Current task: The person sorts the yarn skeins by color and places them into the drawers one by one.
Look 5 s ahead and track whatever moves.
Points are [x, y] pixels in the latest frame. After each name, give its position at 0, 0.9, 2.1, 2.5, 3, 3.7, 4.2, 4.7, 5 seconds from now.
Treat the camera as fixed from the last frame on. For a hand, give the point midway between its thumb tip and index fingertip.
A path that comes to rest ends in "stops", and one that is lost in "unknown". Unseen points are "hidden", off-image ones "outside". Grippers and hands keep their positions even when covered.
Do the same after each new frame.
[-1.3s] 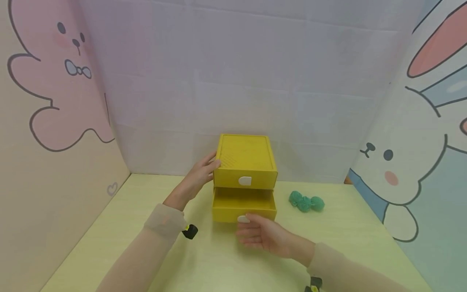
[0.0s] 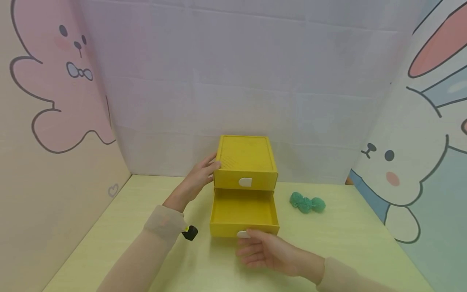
pair of green yarn skeins: [301, 203] [301, 203] [298, 201] [295, 203] [295, 204] [291, 195] [268, 199] [248, 202] [240, 206]
right hand: [241, 237] [292, 253] [296, 199] [293, 205] [294, 206] [287, 198] [263, 202] [245, 205] [237, 208]

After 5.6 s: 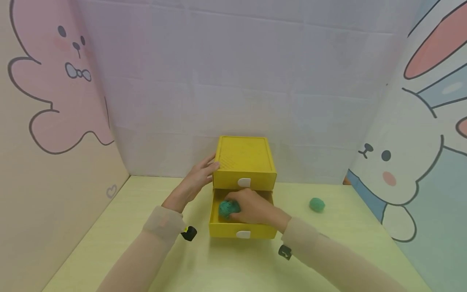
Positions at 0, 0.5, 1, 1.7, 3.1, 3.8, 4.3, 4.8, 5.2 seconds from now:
right hand: [226, 210] [226, 210] [224, 210] [246, 204] [313, 198] [313, 201] [312, 203] [311, 205] [306, 204]

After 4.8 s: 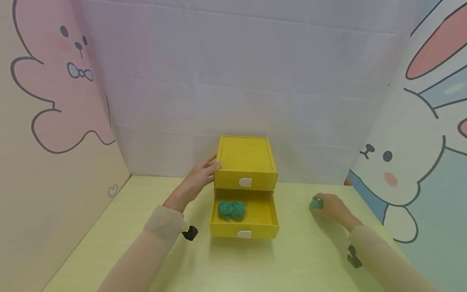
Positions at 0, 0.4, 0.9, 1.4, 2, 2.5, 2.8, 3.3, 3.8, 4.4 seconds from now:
single green yarn ball: [316, 204] [312, 202] [302, 200] [285, 198] [265, 200] [257, 206] stops
right hand: [312, 206] [307, 204] [297, 202] [280, 201] [260, 203] [252, 209] [250, 210] [250, 211] [258, 205] [281, 210]

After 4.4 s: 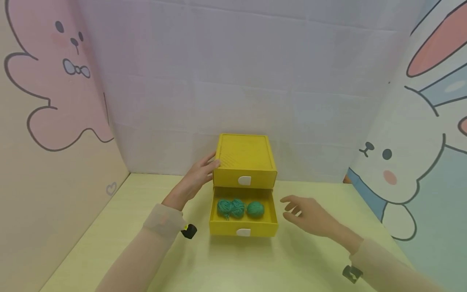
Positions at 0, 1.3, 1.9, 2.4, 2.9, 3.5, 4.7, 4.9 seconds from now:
yellow middle drawer: [244, 221] [244, 221] [244, 222] [243, 218] [243, 211] [243, 200] [243, 193] [242, 194]
right hand: [280, 208] [250, 243] [239, 232] [238, 229] [239, 219] [239, 206] [238, 199] [239, 199]

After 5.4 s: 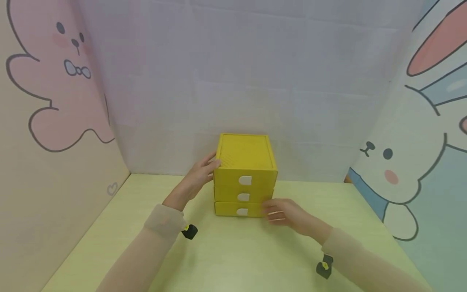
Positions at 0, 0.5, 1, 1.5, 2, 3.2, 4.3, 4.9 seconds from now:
right hand: [263, 205] [283, 173] [271, 158] stops

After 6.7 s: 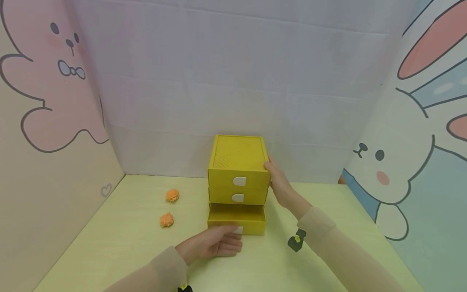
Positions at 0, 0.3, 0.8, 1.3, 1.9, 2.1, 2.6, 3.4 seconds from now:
left hand: [238, 233] [236, 236] [237, 240] [237, 245] [225, 239] [219, 225] [196, 207] [172, 212]

